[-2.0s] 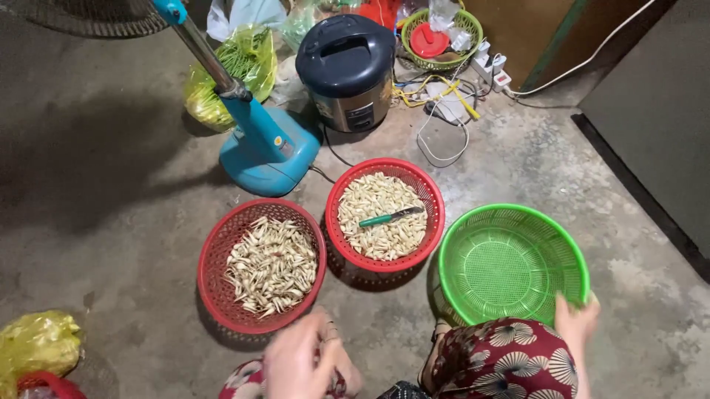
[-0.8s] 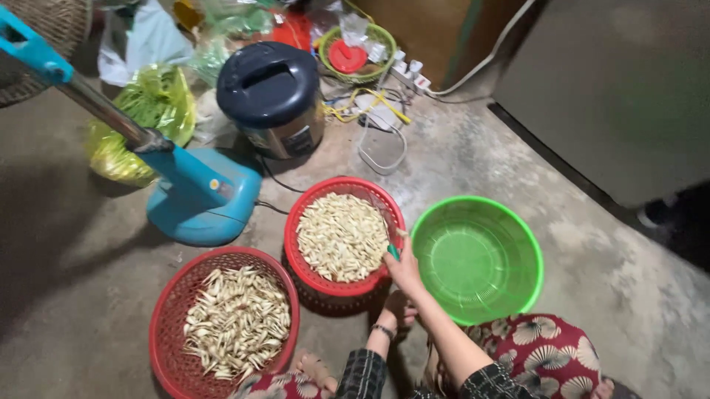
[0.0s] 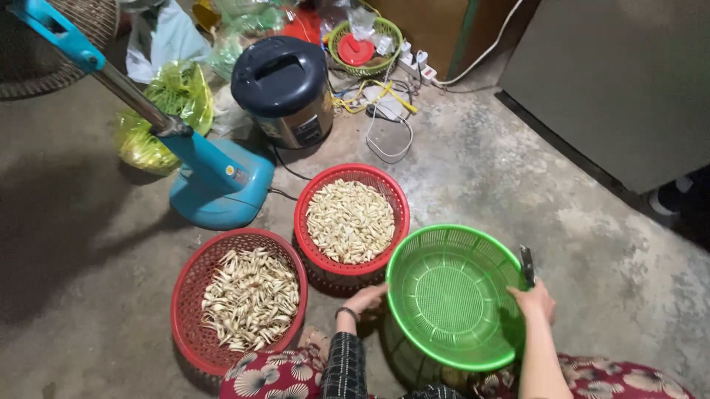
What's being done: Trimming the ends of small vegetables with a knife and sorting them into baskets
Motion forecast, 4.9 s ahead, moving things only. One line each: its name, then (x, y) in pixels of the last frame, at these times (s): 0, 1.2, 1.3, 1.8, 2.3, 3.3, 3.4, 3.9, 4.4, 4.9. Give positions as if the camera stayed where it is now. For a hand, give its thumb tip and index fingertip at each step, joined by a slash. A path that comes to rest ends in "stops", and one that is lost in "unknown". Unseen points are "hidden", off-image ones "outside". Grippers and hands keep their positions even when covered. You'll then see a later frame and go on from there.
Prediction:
green plastic basket: (456, 296) (385, 302) stops
green-handled knife: (529, 275) (420, 303) (413, 314) (393, 319) (425, 327) (407, 327) (406, 326) (402, 319) stops
small handful of white bulbs: hidden hidden hidden (265, 287) (347, 294) (362, 306) (355, 302) (364, 314) stops
left hand: (393, 291)/(389, 291) (297, 278)/(298, 272) (279, 282)/(280, 271) (279, 290)/(276, 280) (350, 307)/(346, 285) (370, 308)/(369, 295) (364, 303)/(365, 293) (368, 318)/(374, 313) (370, 320)/(377, 316) (370, 322)/(376, 322)
right hand: (511, 287)/(533, 282) (423, 283)/(407, 270) (415, 302)/(402, 279) (391, 318)/(381, 297) (412, 317)/(396, 293) (396, 321)/(381, 297) (395, 323)/(382, 297) (395, 334)/(380, 302) stops

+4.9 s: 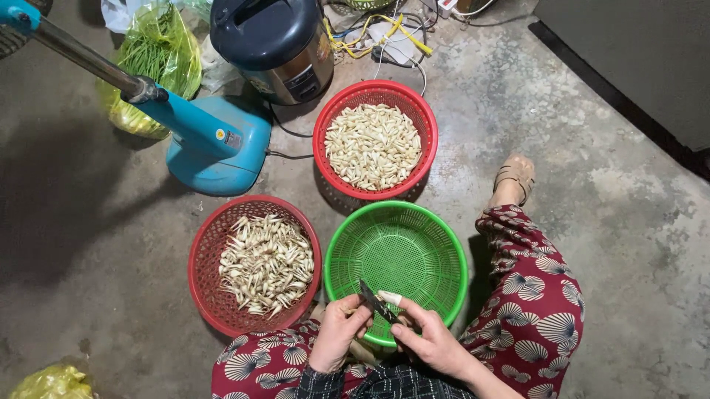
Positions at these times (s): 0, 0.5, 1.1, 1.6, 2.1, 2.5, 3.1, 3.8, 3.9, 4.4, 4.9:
small handful of white bulbs: (365, 305) (364, 306) (365, 307) (373, 303) (366, 307) (366, 307) (372, 310) (378, 300) stops
left hand: (370, 310)/(377, 309) (370, 311)/(377, 310) (374, 316)/(381, 310) (372, 309)/(381, 305) (369, 311)/(378, 312) (370, 311)/(378, 311) (375, 316)/(380, 324) (370, 313)/(379, 308) (371, 312)/(378, 310) (372, 313)/(378, 314) (372, 312)/(382, 299)
right hand: (395, 329)/(382, 294) (396, 329)/(381, 297) (396, 329)/(383, 302) (402, 314)/(402, 273) (397, 331)/(381, 298) (395, 331)/(381, 297) (396, 325)/(385, 303) (392, 328)/(394, 277) stops

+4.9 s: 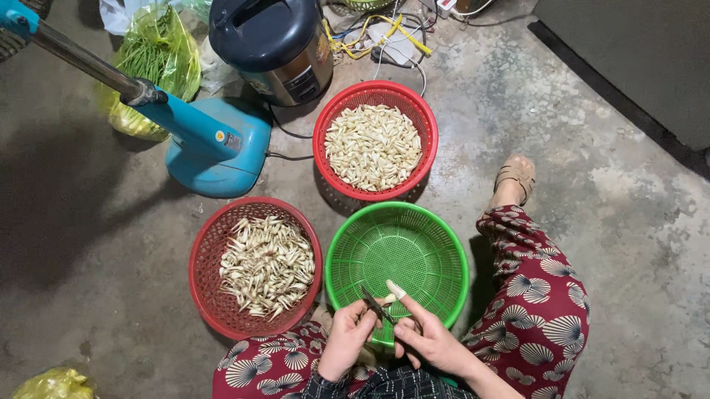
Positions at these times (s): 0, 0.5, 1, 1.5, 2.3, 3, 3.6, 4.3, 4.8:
green-handled knife: (403, 331) (402, 332) (404, 331) (409, 325) (412, 332) (408, 328) (409, 330) (414, 329) (418, 331)
small handful of white bulbs: (379, 303) (379, 304) (370, 307) (374, 304) (377, 303) (367, 310) (369, 303) stops
right hand: (396, 331)/(393, 284) (396, 329)/(391, 287) (397, 330)/(388, 288) (402, 325)/(389, 295) (406, 316)/(393, 287) (402, 327)/(385, 297) (401, 322)/(389, 289) (405, 317)/(391, 289) (408, 314)/(392, 291)

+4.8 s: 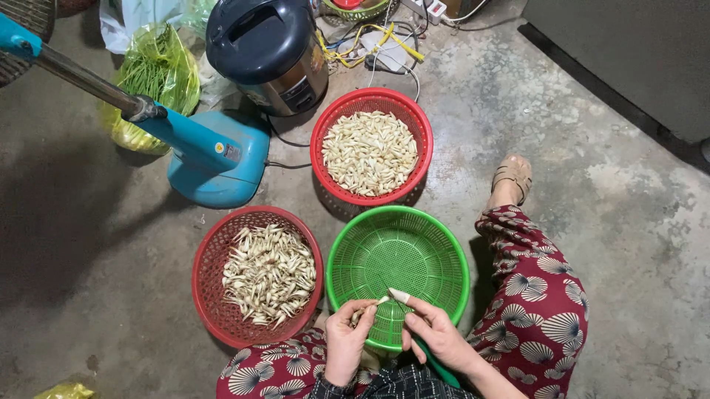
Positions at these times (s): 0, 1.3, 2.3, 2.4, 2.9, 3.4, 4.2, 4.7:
right hand: (408, 317)/(392, 295) (396, 331)/(390, 287) (397, 330)/(389, 291) (400, 327)/(389, 291) (396, 330)/(388, 291) (406, 317)/(395, 288) (399, 326)/(391, 288) (401, 322)/(391, 289)

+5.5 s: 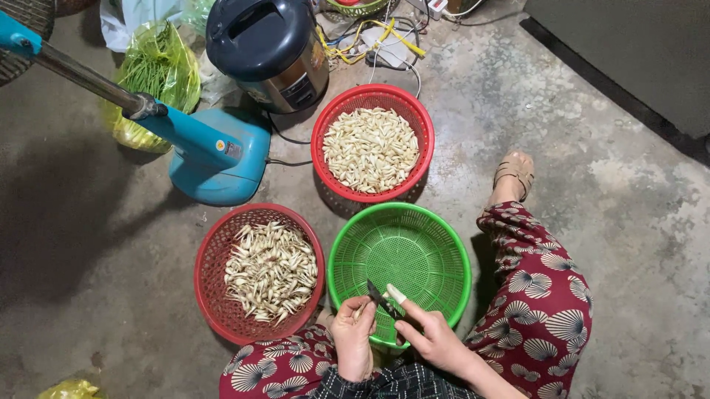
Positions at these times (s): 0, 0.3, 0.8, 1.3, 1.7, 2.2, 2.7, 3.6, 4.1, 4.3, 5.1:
green-handled knife: (408, 329) (419, 317) (404, 328) (411, 330) (407, 328) (420, 316) (418, 317) (423, 313) (428, 307) (417, 333) (407, 329)
right hand: (400, 328)/(390, 287) (407, 316)/(398, 284) (398, 325)/(393, 282) (400, 321)/(394, 282) (398, 322)/(396, 279) (412, 310)/(406, 279) (411, 315)/(400, 283) (415, 307)/(409, 276) (418, 304)/(413, 272) (405, 316)/(395, 281) (399, 326)/(395, 281)

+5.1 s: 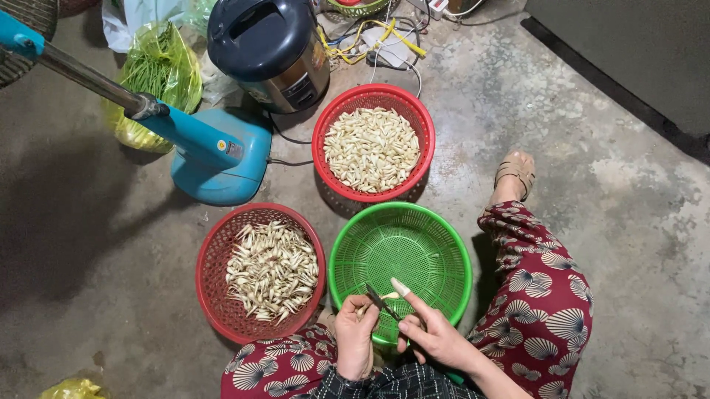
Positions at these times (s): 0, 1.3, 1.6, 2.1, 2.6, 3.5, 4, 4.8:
green-handled knife: (408, 329) (411, 326) (413, 321) (412, 331) (407, 327) (416, 334) (413, 357) (419, 334)
small handful of white bulbs: (376, 300) (366, 307) (367, 306) (373, 300) (369, 298) (376, 305) (381, 317) (376, 312)
left hand: (378, 309)/(371, 302) (377, 308)/(371, 301) (377, 308)/(372, 304) (370, 303)/(365, 294) (372, 304)/(368, 292) (375, 308)/(378, 300) (380, 321)/(384, 292) (384, 314)/(380, 308)
right hand: (400, 326)/(396, 281) (404, 318)/(401, 276) (406, 319)/(392, 293) (403, 320)/(390, 291) (399, 327)/(388, 290) (412, 321)/(399, 295) (410, 354)/(402, 308) (411, 324)/(396, 305)

